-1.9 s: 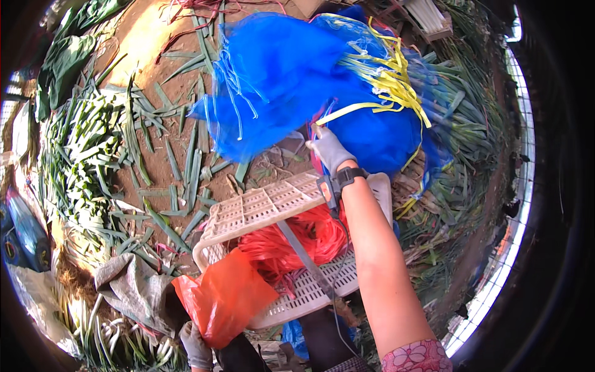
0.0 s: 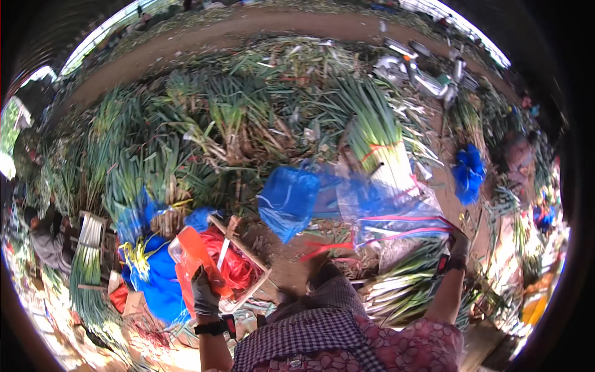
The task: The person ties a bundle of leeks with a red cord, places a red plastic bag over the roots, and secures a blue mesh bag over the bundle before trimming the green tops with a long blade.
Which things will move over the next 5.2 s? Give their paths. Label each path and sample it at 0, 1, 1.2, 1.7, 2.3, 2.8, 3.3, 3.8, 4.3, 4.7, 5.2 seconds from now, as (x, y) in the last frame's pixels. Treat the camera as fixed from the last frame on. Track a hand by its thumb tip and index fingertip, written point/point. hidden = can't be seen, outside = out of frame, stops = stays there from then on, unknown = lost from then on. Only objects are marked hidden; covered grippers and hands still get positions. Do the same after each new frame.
red plastic bag: (197, 265) (388, 128) (412, 126) (434, 153) (453, 172) (450, 168) (452, 180) (434, 191) (407, 208) (399, 179) (402, 204)
blue mesh bag with red drawstring: (386, 209) (395, 299) stops
left hand: (201, 271)/(204, 268) (385, 126)/(390, 128) (408, 118)/(414, 122) (415, 152)/(420, 158) (450, 159)/(450, 172) (440, 160)/(446, 165) (436, 166)/(436, 166) (435, 167)/(429, 171) (409, 179)/(406, 188) (403, 170)/(400, 176) (399, 184)/(398, 194)
right hand: (453, 227)/(450, 228) (401, 228)/(399, 224) (373, 168)/(367, 162) (456, 165)/(452, 161) (461, 174)/(459, 175) (457, 189)/(455, 190) (452, 184)/(450, 188) (445, 209)/(441, 214) (435, 218)/(436, 228) (399, 182)/(394, 186) (399, 209)/(398, 210)

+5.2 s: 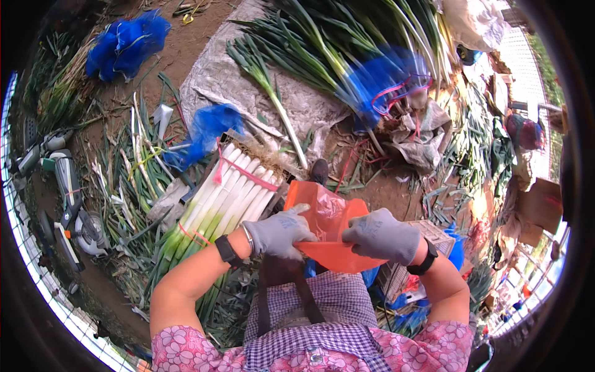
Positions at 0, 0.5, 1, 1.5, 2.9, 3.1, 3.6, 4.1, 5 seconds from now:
red plastic bag: (327, 228) (316, 208) (285, 215) (304, 203) (326, 180) (317, 190) (257, 228) (253, 176) (255, 184)
metal end plate with two prongs: (263, 153) (263, 153) (262, 151) (275, 168) (433, 136) stops
left hand: (300, 253)/(313, 240) (283, 242)/(284, 235) (251, 234)/(248, 234) (264, 235)/(261, 238) (308, 213)/(304, 212) (289, 226)/(289, 223) (217, 217)/(218, 218) (223, 132)/(227, 134) (226, 156)/(230, 157)
right hand: (358, 249)/(353, 241) (360, 236)/(344, 226) (282, 163)/(283, 158) (272, 151)/(278, 164) (351, 164)/(339, 151) (319, 187)/(304, 172) (301, 215)/(296, 219) (293, 165)/(291, 168) (288, 175)/(283, 174)

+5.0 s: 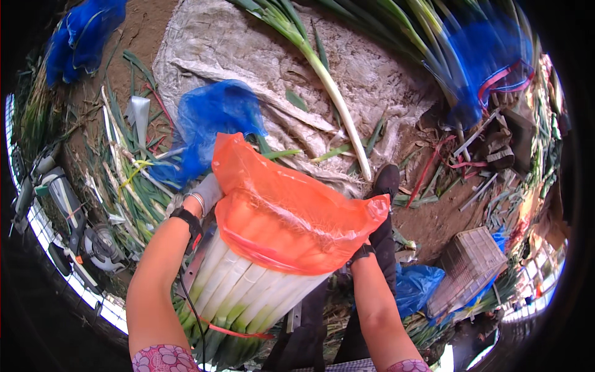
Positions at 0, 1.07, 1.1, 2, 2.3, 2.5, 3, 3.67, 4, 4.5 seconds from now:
red plastic bag: (293, 212) (303, 199) (303, 200) (307, 204) (305, 212) stops
blue mesh bag with red drawstring: (485, 67) (485, 67) (485, 67) (485, 67) (485, 67) (493, 64) (518, 67) (517, 159) (408, 305) (510, 190)
left hand: (241, 173)/(248, 170) (259, 248)/(267, 237) (263, 249)/(268, 240) (279, 254)/(284, 248) (290, 292)/(301, 285) (355, 300)/(368, 290) (467, 160)/(472, 171) (361, 173)/(358, 105) (127, 81)/(150, 70) unknown
right hand: (346, 201)/(336, 198) (326, 266)/(332, 257) (325, 267)/(330, 260) (296, 296)/(295, 284) (435, 181)/(440, 163) (474, 108)/(476, 104) (512, 115)/(502, 111) (546, 241)/(548, 221) (476, 353)/(446, 371) (543, 249)/(536, 249)

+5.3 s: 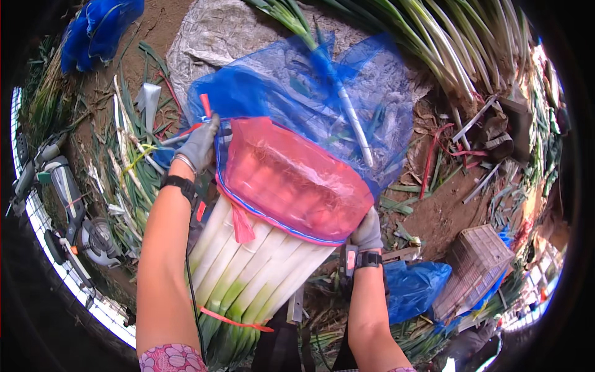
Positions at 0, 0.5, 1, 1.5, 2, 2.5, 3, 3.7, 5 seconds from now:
blue mesh bag with red drawstring: (302, 135) (282, 199) (270, 207) (262, 221) (263, 223) (262, 224) (283, 218) (259, 241) (259, 241)
blue mesh bag with yellow drawstring: (223, 100) (223, 100) (223, 100) (223, 100) (223, 100) (223, 100) (223, 100) (211, 114) (190, 96)
left hand: (214, 113)/(230, 124) (183, 235)/(187, 224) (182, 238)/(186, 235) (218, 190)/(223, 182) (187, 222)/(188, 220) (167, 245)/(168, 242) (177, 222)/(183, 218) (165, 168)/(162, 154) (227, 165)/(246, 127)
right hand: (359, 203)/(355, 196) (320, 274)/(313, 271) (318, 261)/(316, 253) (340, 240)/(338, 239) (354, 246)/(350, 243) (327, 269)/(326, 270) (319, 279)/(315, 274) (353, 288)/(356, 279) unknown

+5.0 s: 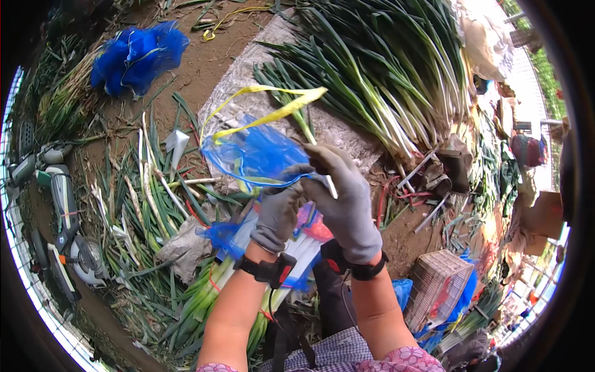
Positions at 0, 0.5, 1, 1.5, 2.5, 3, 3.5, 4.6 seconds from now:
blue mesh bag with yellow drawstring: (256, 153) (303, 136) (328, 167) (325, 207) (347, 122) (304, 177) (293, 213) (291, 223)
left hand: (303, 182)/(307, 172) (254, 188)/(246, 163) (220, 185)/(228, 157) (209, 150)/(221, 152) (253, 95)/(266, 116) (249, 188)/(253, 180) (203, 232)/(206, 231) (230, 210)/(229, 212)
right hand: (314, 182)/(316, 153) (334, 227)/(322, 179) (400, 198)/(396, 177) (363, 259)/(355, 283) (418, 189)/(402, 188) (315, 231)/(309, 228) (309, 275)/(308, 271) (330, 250)/(323, 247)

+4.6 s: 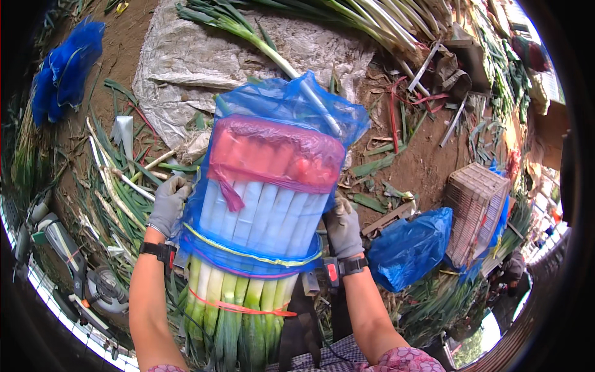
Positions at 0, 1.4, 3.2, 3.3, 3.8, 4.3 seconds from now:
blue mesh bag with yellow drawstring: (271, 177) (254, 197) (259, 205) (255, 203) (263, 198) (263, 197)
left hand: (188, 187)/(188, 191) (176, 226)/(176, 209) (240, 297)/(241, 296) (240, 299)/(240, 295) (239, 281)/(241, 279) (222, 277)/(221, 271)
right hand: (339, 200)/(329, 195) (334, 247)/(337, 239) (323, 252)/(326, 248) (320, 252)/(321, 249) (314, 246)/(316, 244) (303, 244)/(303, 242)

